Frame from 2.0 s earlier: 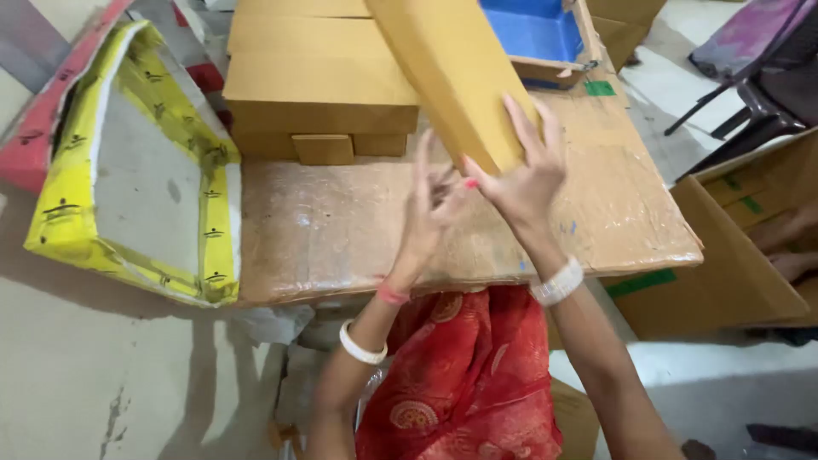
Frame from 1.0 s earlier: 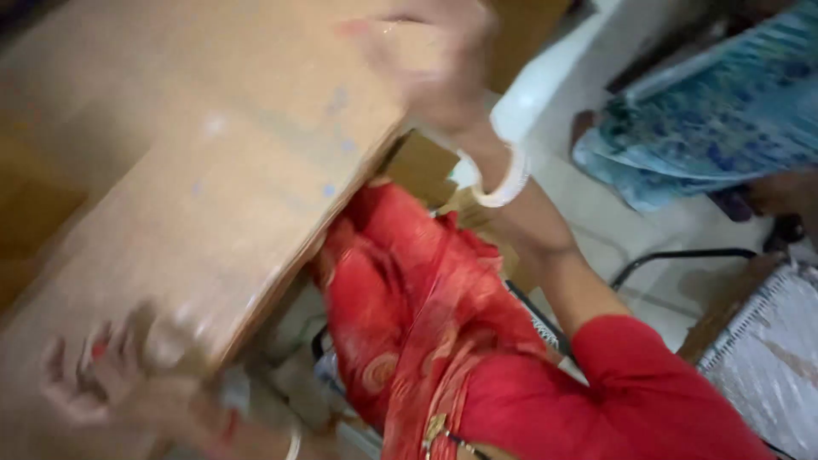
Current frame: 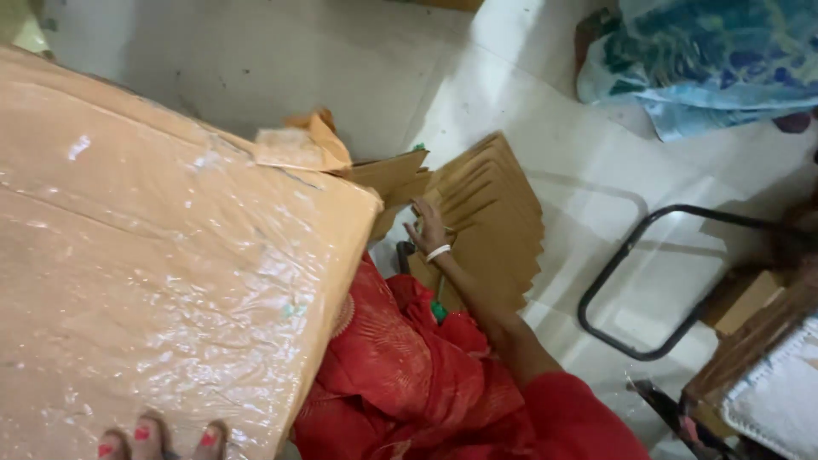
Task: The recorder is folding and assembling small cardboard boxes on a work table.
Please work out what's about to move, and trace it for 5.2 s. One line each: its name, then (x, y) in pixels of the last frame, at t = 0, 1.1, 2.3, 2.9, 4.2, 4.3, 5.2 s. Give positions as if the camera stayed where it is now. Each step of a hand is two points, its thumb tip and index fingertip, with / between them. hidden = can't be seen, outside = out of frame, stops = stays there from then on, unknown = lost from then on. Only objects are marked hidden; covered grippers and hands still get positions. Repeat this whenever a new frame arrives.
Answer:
left hand: (244, 405)/(223, 370) outside outside outside unknown
right hand: (406, 223)/(415, 198) outside (28, 456)/(49, 444) outside/(93, 451) outside outside outside

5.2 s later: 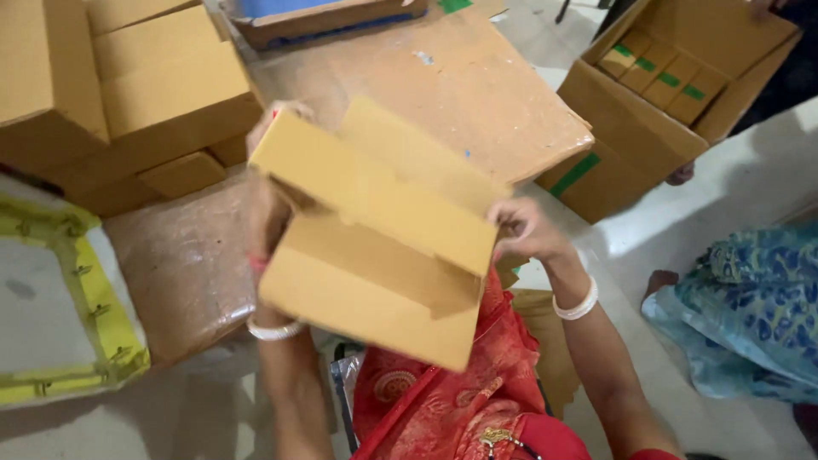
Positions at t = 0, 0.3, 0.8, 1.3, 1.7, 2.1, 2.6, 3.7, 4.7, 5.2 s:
tan folding cardboard box: (381, 224) (424, 129) (419, 138) (418, 143) (410, 150) (408, 143) (414, 152) (397, 153) (400, 144) (396, 169)
left hand: (281, 141)/(292, 134) (367, 187)/(358, 165) (417, 223)/(413, 209) (414, 229)/(418, 215) (408, 235)/(412, 221) (410, 227)/(409, 215) (391, 214)/(392, 223) (378, 242)/(382, 232) (346, 233)/(335, 229) (394, 220)/(377, 185)
right hand: (490, 251)/(490, 227) (462, 171)/(468, 155) (464, 191)/(466, 192) (460, 209)/(460, 221) (443, 177)/(431, 178) (474, 190)/(468, 188) (443, 218)/(456, 215) (450, 211)/(431, 205) (465, 191)/(466, 187) (448, 250)/(442, 242)

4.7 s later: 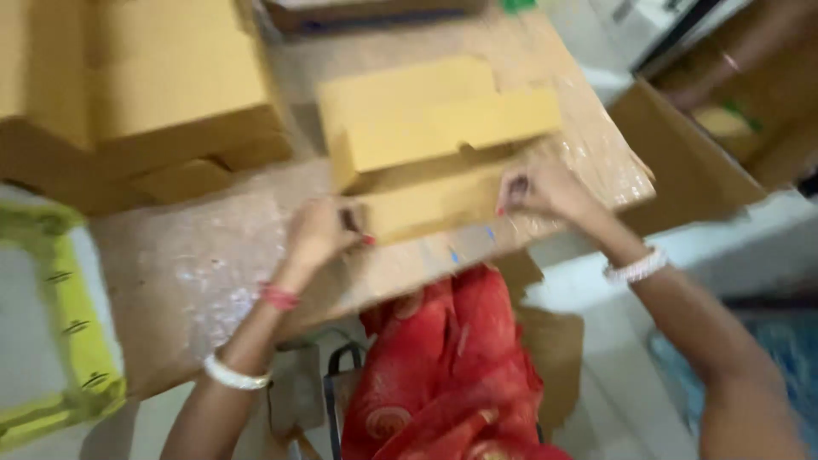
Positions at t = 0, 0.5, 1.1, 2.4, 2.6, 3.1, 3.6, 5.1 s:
tan folding cardboard box: (437, 147) (432, 183) (492, 240) (401, 162) (398, 154) (393, 153) (420, 192) (463, 185)
left hand: (365, 243)/(354, 237) (422, 240)/(407, 198) (432, 207)/(446, 194) (405, 236)/(404, 227) (381, 232)/(379, 226) (359, 231)/(356, 226) (380, 279)/(341, 234) (421, 190)/(407, 158)
right hand: (504, 208)/(506, 203) (479, 282)/(474, 272) (574, 268)/(568, 266) (485, 225)/(491, 211) (509, 205)/(505, 200) (516, 199)/(521, 189) (489, 177)/(505, 145) (455, 270)/(489, 191)

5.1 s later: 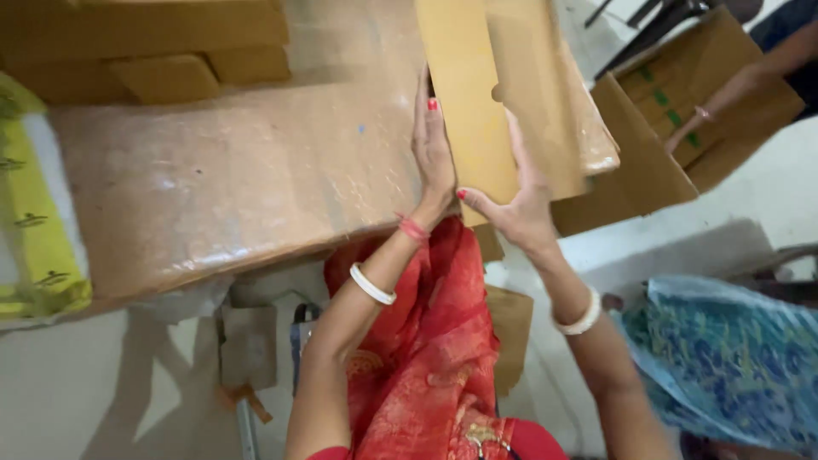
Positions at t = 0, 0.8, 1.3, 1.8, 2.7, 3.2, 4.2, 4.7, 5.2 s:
tan folding cardboard box: (486, 102) (515, 78) (486, 70) (479, 86) (499, 99) (500, 77) (503, 148) (440, 160) outside
left hand: (440, 102)/(426, 70) (507, 144)/(485, 93) (502, 155)/(475, 109) (497, 155)/(457, 99) (506, 157)/(502, 106) (517, 163)/(513, 124) (436, 52)/(433, 26) (393, 99)/(361, 52) (187, 50)/outside
right hand: (464, 187)/(513, 111) (612, 116)/(609, 85) (509, 152)/(522, 101) (465, 82)/(469, 27) (454, 59)/(452, 9) (521, 179)/(525, 107) (531, 254)/(551, 173) (474, 249)/(488, 172) (416, 47)/outside

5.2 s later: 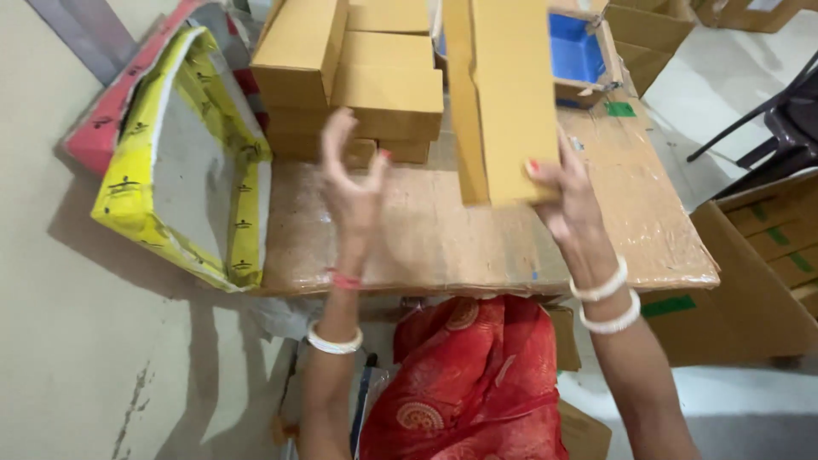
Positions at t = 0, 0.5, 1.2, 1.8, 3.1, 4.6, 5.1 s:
tan cardboard box: (300, 51) (289, 18) (286, 7) (306, 62) stops
tan folding cardboard box: (501, 96) (401, 30) (406, 36) (412, 39) (587, 192) (592, 275) (594, 283)
left hand: (385, 155)/(343, 110) (328, 70)/(229, 23) (314, 68)/(353, 40) (375, 43)/(360, 22) (548, 274)/(552, 237) (564, 254)/(543, 218) (548, 243)/(531, 197)
right hand: (531, 170)/(536, 115) (423, 48)/(420, 54) (404, 50)/(409, 10) (391, 58)/(408, 21) (637, 289)/(652, 239) (573, 192)/(570, 158) (543, 210)/(537, 179)

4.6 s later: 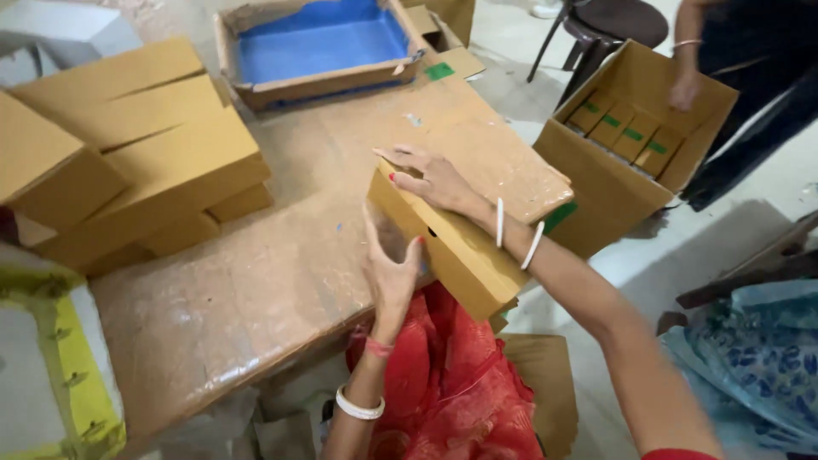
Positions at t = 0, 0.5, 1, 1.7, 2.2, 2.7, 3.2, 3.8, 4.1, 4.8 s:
tan folding cardboard box: (450, 243) (454, 249) (448, 253) (445, 236) (450, 234) (450, 230) (468, 225) (449, 220) (403, 251) (408, 264)
left hand: (418, 235)/(385, 211) (400, 233)/(361, 198) (393, 216)/(369, 199) (387, 212)/(378, 188) (388, 208)/(383, 184) (390, 204)/(388, 177) (479, 318)/(438, 263) (473, 316)/(434, 263) (446, 325)/(417, 276) (442, 337)/(430, 292)
right hand: (394, 176)/(376, 145) (381, 203)/(362, 176) (392, 207)/(369, 188) (437, 249)/(413, 192) (509, 305)/(488, 250) (491, 311)/(510, 247) (486, 313)/(512, 263) (482, 318)/(516, 265) (473, 315)/(495, 298) (495, 280)/(470, 214)

